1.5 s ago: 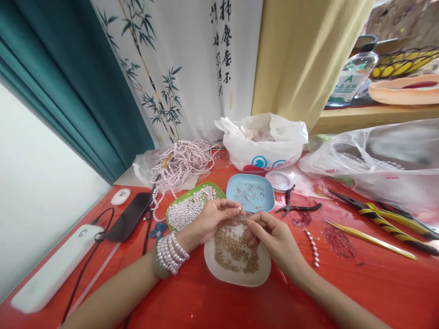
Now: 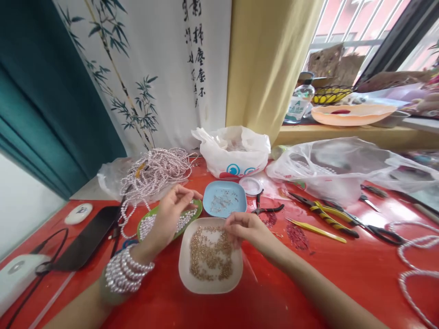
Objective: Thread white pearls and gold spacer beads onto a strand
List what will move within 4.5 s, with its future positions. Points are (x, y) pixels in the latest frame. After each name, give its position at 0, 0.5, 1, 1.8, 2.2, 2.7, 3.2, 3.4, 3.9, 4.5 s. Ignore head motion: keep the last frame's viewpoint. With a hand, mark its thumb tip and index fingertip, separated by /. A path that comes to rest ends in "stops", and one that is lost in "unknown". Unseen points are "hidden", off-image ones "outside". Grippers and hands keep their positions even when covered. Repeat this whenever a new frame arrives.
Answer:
pearl and gold bead strand: (264, 237) (249, 232) (249, 231) (244, 227) (271, 227) hidden hidden hidden (262, 224) (260, 224)
left hand: (196, 193)/(192, 196) (174, 179)/(171, 181) (172, 179)/(169, 180) (180, 182)/(178, 184) (203, 200)/(200, 202) (213, 213)/(211, 214) (193, 196)/(196, 198) (199, 213)/(203, 215) (201, 231)/(205, 238) (212, 221)/(211, 221)
right hand: (227, 229)/(227, 231) (239, 220)/(234, 224) (238, 212)/(234, 222) (271, 221)/(264, 226) (305, 211)/(298, 214) (220, 220)/(210, 212) (229, 221)/(226, 229) (224, 223)/(223, 230) (223, 224)/(221, 230) (219, 232)/(219, 239)

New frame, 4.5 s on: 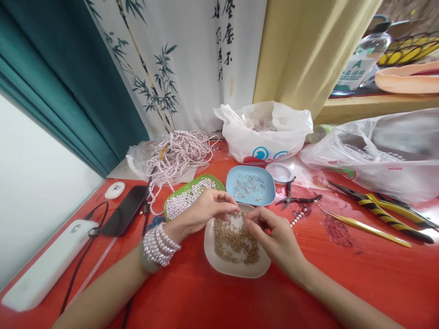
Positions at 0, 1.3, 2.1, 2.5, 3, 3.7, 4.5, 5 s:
left hand: (239, 208)/(237, 208) (243, 210)/(241, 208) (202, 189)/(206, 188) (208, 189)/(210, 189) (240, 205)/(238, 201) (240, 208)/(240, 205) (239, 210)/(241, 208) (241, 214)/(242, 206)

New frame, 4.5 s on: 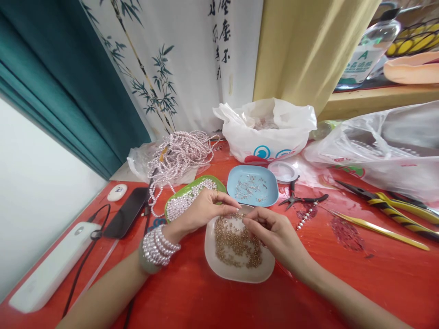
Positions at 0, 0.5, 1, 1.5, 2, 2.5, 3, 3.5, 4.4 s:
pearl and gold bead strand: (305, 218) (305, 218) (308, 214) (300, 221) (292, 227) (307, 219) stops
left hand: (239, 212)/(241, 210) (242, 216)/(243, 207) (245, 214)/(244, 213) (238, 217)/(241, 220) (238, 219)/(236, 222) (242, 209)/(238, 204) stops
right hand: (246, 219)/(250, 231) (244, 216)/(247, 229) (246, 216)/(242, 220) (263, 207)/(261, 215) (267, 199)/(266, 207) (249, 222)/(253, 231) (249, 225)/(252, 235) (252, 223)/(256, 233) (253, 224)/(256, 232)

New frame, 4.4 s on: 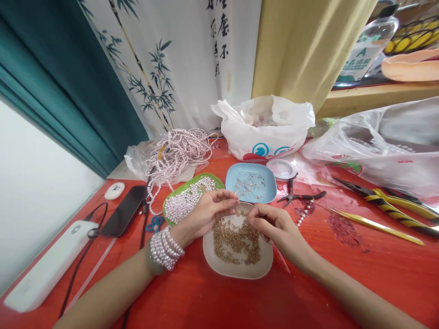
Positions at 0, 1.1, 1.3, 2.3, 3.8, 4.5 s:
left hand: (238, 203)/(237, 199) (239, 202)/(237, 199) (238, 203)/(237, 199) (233, 193)/(234, 195) (237, 202)/(234, 196) (236, 201)/(232, 196)
right hand: (252, 220)/(255, 229) (252, 221)/(253, 230) (252, 221)/(254, 229) (249, 209)/(248, 217) (244, 218)/(246, 232) (243, 219)/(247, 232)

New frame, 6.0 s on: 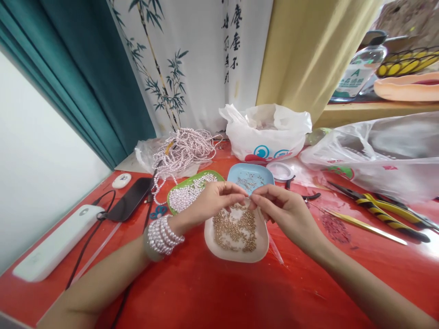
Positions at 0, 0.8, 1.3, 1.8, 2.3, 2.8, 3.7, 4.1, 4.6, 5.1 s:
pearl and gold bead strand: (292, 214) (285, 220) (302, 209) (300, 210) (299, 211) (300, 211) (298, 210) (297, 210) stops
left hand: (246, 199)/(249, 199) (252, 232)/(248, 233) (243, 197)/(239, 195) (241, 195)/(240, 195) (241, 196)/(239, 194) (242, 197)/(238, 195) (199, 180)/(202, 181) (199, 187)/(202, 187) (223, 187)/(223, 184) (234, 196)/(234, 193)
right hand: (253, 197)/(252, 205) (265, 180)/(265, 187) (247, 203)/(249, 213) (246, 209)/(248, 218) (247, 210)/(249, 218) (246, 209)/(248, 218) (247, 205)/(244, 209) (244, 208)/(241, 213) (240, 209)/(238, 219) (239, 211)/(241, 223)

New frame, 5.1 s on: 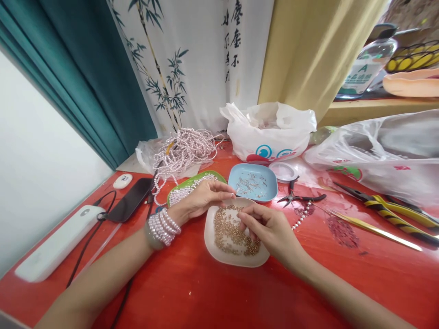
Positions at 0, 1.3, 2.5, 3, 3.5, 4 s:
pearl and gold bead strand: (302, 217) (305, 210) (288, 224) (311, 207) (301, 215) (301, 215)
left hand: (235, 197)/(234, 194) (244, 207)/(243, 208) (237, 218)/(235, 222) (244, 204)/(242, 201) (241, 202)/(240, 198) (239, 200)/(237, 195)
right hand: (240, 213)/(242, 226) (244, 206)/(241, 210) (271, 180)/(269, 184) (254, 197)/(254, 206) (244, 212)/(249, 222) (245, 214)/(249, 224)

